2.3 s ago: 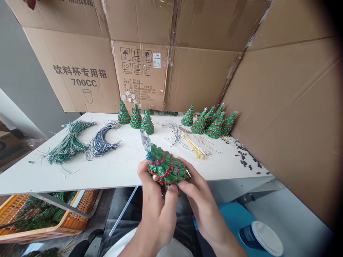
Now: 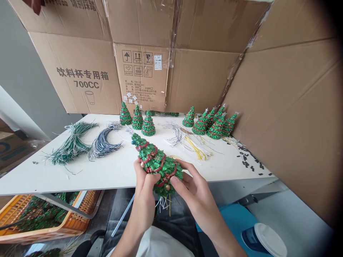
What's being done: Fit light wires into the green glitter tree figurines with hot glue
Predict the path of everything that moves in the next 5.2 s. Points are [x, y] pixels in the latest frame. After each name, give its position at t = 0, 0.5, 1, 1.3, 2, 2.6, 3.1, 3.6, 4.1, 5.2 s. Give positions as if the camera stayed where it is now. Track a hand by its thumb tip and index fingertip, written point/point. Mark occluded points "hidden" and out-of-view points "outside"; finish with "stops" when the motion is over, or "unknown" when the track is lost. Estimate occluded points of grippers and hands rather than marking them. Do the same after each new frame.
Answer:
green glitter tree figurine with red garland and wires: [158, 164] [137, 161] [85, 161] [79, 162] [112, 157] [117, 156] [118, 157] [116, 159] [121, 160] [124, 155]
white hot glue gun: hidden [162, 175] [156, 167] [164, 160] [170, 170] [160, 185] [159, 185] [156, 185] [154, 181] [163, 177]
left hand: [157, 170]/[152, 158] [135, 165]/[135, 157] [67, 160]/[77, 158] [60, 163]/[64, 165] [105, 159]/[106, 154] [113, 161]/[111, 151] [111, 164]/[110, 149] [113, 164]/[110, 150] [118, 162]/[116, 152] [112, 150]/[118, 150]
right hand: [171, 174]/[170, 159] [182, 163]/[173, 157] [157, 174]/[160, 165] [166, 168]/[165, 163] [165, 177]/[157, 177] [157, 191]/[152, 201] [156, 192]/[151, 198] [154, 195]/[149, 186] [152, 188]/[146, 186] [158, 182]/[157, 188]

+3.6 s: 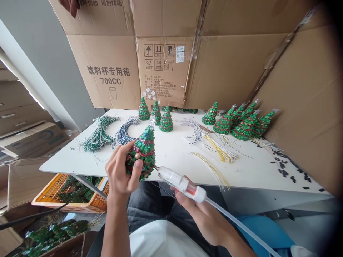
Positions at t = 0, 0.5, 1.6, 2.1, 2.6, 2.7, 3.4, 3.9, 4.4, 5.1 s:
green glitter tree figurine with red garland and wires: [143, 152] [147, 153] [149, 149] [145, 149] [148, 152] [149, 153] [180, 164] [186, 166] [185, 165] [180, 163]
white hot glue gun: [180, 183] [178, 179] [189, 176] [182, 162] [172, 159] [174, 160] hidden hidden hidden hidden
left hand: [140, 157]/[138, 143] [144, 155]/[142, 145] [138, 143]/[142, 144] [131, 142]/[140, 144] [136, 144]/[142, 144] [139, 145]/[143, 144] [179, 156]/[176, 153] [184, 160]/[179, 155] [184, 160]/[178, 156] [176, 156]/[173, 153]
right hand: [180, 194]/[173, 183] [178, 186]/[169, 183] [185, 181]/[182, 186] [185, 168]/[183, 161] [174, 165]/[175, 158] [173, 166]/[175, 158] [194, 176]/[191, 174] [199, 178]/[196, 178] [198, 175]/[196, 181] [221, 172]/[213, 179]

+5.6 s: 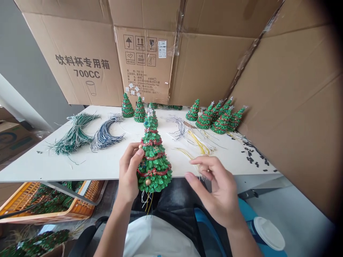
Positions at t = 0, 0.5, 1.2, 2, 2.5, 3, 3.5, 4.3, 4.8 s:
green glitter tree figurine with red garland and wires: [153, 156] [159, 161] [161, 161] [162, 161] [163, 159] [164, 160] [164, 159] [160, 159] [155, 159]
left hand: [142, 147]/[147, 148] [150, 150]/[154, 150] [152, 151]/[155, 151] [159, 156]/[156, 152] [160, 155]/[157, 152] [160, 155]/[157, 151] [160, 155]/[157, 151] [152, 150]/[153, 150] [141, 147]/[148, 151]
right hand: [190, 171]/[190, 164] [179, 174]/[173, 176] [181, 174]/[180, 181] [178, 173]/[174, 177] [180, 172]/[175, 176] [179, 172]/[175, 176] [180, 172]/[176, 177] [210, 164]/[211, 172] [187, 166]/[185, 170]

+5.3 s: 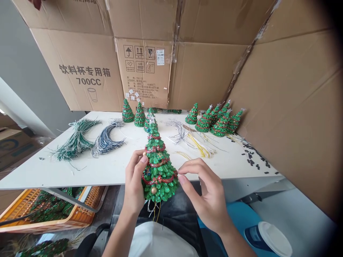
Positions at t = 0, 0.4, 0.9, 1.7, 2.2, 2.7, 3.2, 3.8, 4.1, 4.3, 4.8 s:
green glitter tree figurine with red garland and wires: [158, 166] [158, 165] [155, 167] [162, 156] [155, 155] [157, 154] [156, 157] [166, 162] stops
left hand: [147, 154]/[152, 155] [149, 156]/[152, 155] [139, 156]/[146, 156] [147, 153]/[154, 148] [146, 153]/[152, 145] [143, 153]/[151, 151] [141, 157]/[150, 150] [159, 166]/[158, 151] [164, 167]/[162, 151] [163, 164]/[162, 151] [159, 160]/[161, 152]
right hand: [182, 175]/[178, 177] [180, 176]/[178, 172] [170, 197]/[165, 161] [167, 183]/[174, 154] [163, 186]/[169, 156] [163, 185]/[170, 157] [180, 179]/[180, 165] [178, 185]/[172, 186] [179, 182]/[174, 186] [179, 179]/[174, 184] [191, 177]/[187, 186]

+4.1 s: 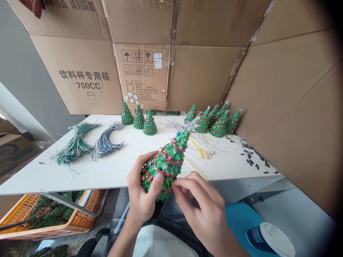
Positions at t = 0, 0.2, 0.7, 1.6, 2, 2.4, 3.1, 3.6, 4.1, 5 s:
left hand: [162, 170]/[160, 154] [161, 167]/[160, 154] [157, 163]/[159, 155] [150, 158]/[156, 156] [151, 160]/[158, 158] [152, 160]/[159, 159] [149, 159]/[155, 157] [153, 163]/[153, 154] [151, 158]/[156, 158] [147, 167]/[159, 160]
right hand: [177, 184]/[172, 188] [177, 182]/[172, 187] [188, 180]/[184, 188] [187, 183]/[188, 180] [182, 184]/[173, 184] [184, 182]/[181, 190] [208, 176]/[207, 185] [182, 191]/[187, 169] [210, 182]/[197, 195] [181, 181]/[177, 184]

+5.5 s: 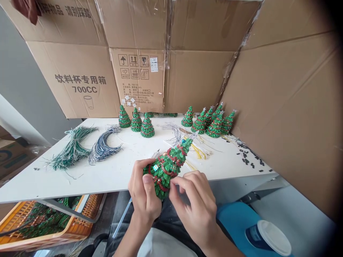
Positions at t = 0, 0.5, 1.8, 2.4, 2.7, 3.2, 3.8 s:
green glitter tree figurine with red garland and wires: [168, 168] [164, 168] [170, 172] [155, 165] [152, 161] [144, 158] [145, 158]
left hand: [145, 173]/[155, 163] [138, 168]/[153, 162] [149, 182]/[159, 164] [128, 159]/[144, 158] [131, 158]/[144, 156] [130, 159]/[138, 152] [132, 159]/[141, 153]
right hand: [176, 181]/[171, 186] [191, 176]/[189, 185] [214, 181]/[222, 158] [206, 156]/[205, 169] [193, 151]/[196, 167] [186, 158]/[189, 160] [186, 161]/[188, 159]

